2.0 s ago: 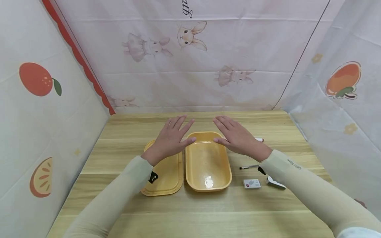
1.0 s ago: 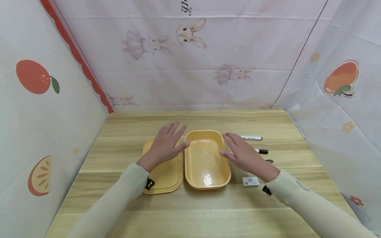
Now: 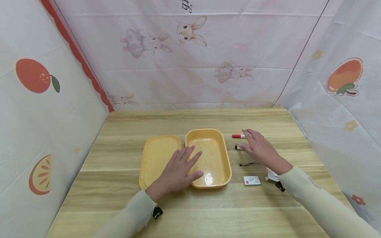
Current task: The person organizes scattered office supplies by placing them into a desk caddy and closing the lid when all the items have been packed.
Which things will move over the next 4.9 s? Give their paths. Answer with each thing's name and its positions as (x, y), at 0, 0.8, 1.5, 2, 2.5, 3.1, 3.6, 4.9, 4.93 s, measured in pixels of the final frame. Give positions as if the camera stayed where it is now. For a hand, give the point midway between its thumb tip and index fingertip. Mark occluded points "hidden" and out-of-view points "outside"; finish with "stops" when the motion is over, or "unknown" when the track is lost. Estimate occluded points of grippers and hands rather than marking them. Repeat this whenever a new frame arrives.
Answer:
white marker with red cap: (242, 136) (242, 136) (242, 136) (242, 134) (242, 135) (243, 135) (243, 139) (230, 131) (229, 131)
left hand: (199, 161) (200, 171) (198, 173) unknown
right hand: (238, 137) (248, 135) (254, 137) (255, 141) (255, 141) (256, 139) (255, 139) (243, 133) (242, 133)

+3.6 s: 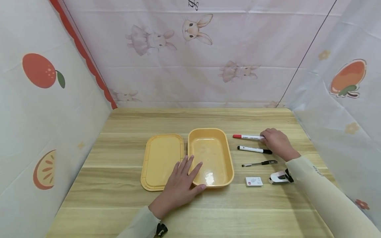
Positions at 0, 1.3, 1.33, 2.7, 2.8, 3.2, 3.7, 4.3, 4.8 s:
white marker with red cap: (249, 138) (236, 130) (235, 130) (206, 139) (205, 139) (205, 141) (205, 142) (205, 144) (205, 152)
right hand: (258, 138) (246, 132) (245, 132) (216, 138) (216, 138) (215, 140) stops

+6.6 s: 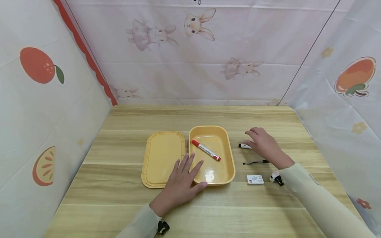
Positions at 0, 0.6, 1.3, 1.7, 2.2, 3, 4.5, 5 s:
white marker with black cap: (247, 146) (247, 146) (247, 146) (262, 148) (262, 149) (267, 147) (257, 143) (250, 126)
right hand: (242, 138) (251, 143) (258, 148) (261, 150) (262, 152) (265, 151) (253, 140) (245, 139)

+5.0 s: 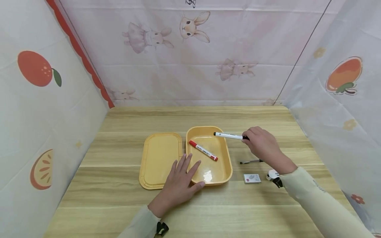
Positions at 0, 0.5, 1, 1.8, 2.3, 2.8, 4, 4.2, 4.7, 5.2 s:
white marker with black cap: (232, 136) (222, 141) (212, 143) (207, 147) (207, 150) (206, 151) (201, 168) stops
right hand: (241, 140) (230, 142) (220, 144) (215, 146) (215, 149) (213, 151) (222, 144) (225, 144) (233, 144) (243, 146)

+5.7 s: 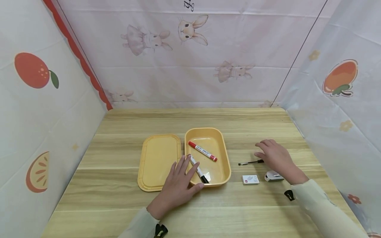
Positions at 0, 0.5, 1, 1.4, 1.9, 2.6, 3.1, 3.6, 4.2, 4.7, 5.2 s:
clear pen with black grip: (255, 162) (255, 162) (255, 162) (259, 161) (258, 161) (257, 161) (258, 156) (257, 152) (250, 149) (243, 151) (228, 147)
right hand: (253, 150) (260, 153) (265, 157) (265, 160) (264, 161) (264, 161) (266, 157) (264, 153) (259, 149) (253, 147) (242, 145)

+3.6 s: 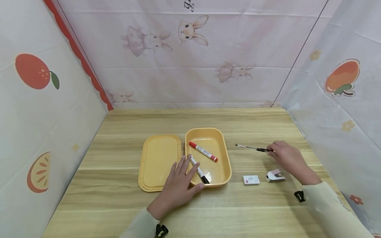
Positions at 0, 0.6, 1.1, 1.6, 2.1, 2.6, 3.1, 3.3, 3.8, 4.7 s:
clear pen with black grip: (254, 148) (249, 145) (243, 143) (232, 143) (223, 143) (215, 143) (209, 145) (208, 145) (205, 149) (205, 153)
right hand: (264, 153) (259, 149) (253, 148) (242, 145) (234, 145) (226, 144) (218, 145) (217, 146) (215, 148) (214, 150)

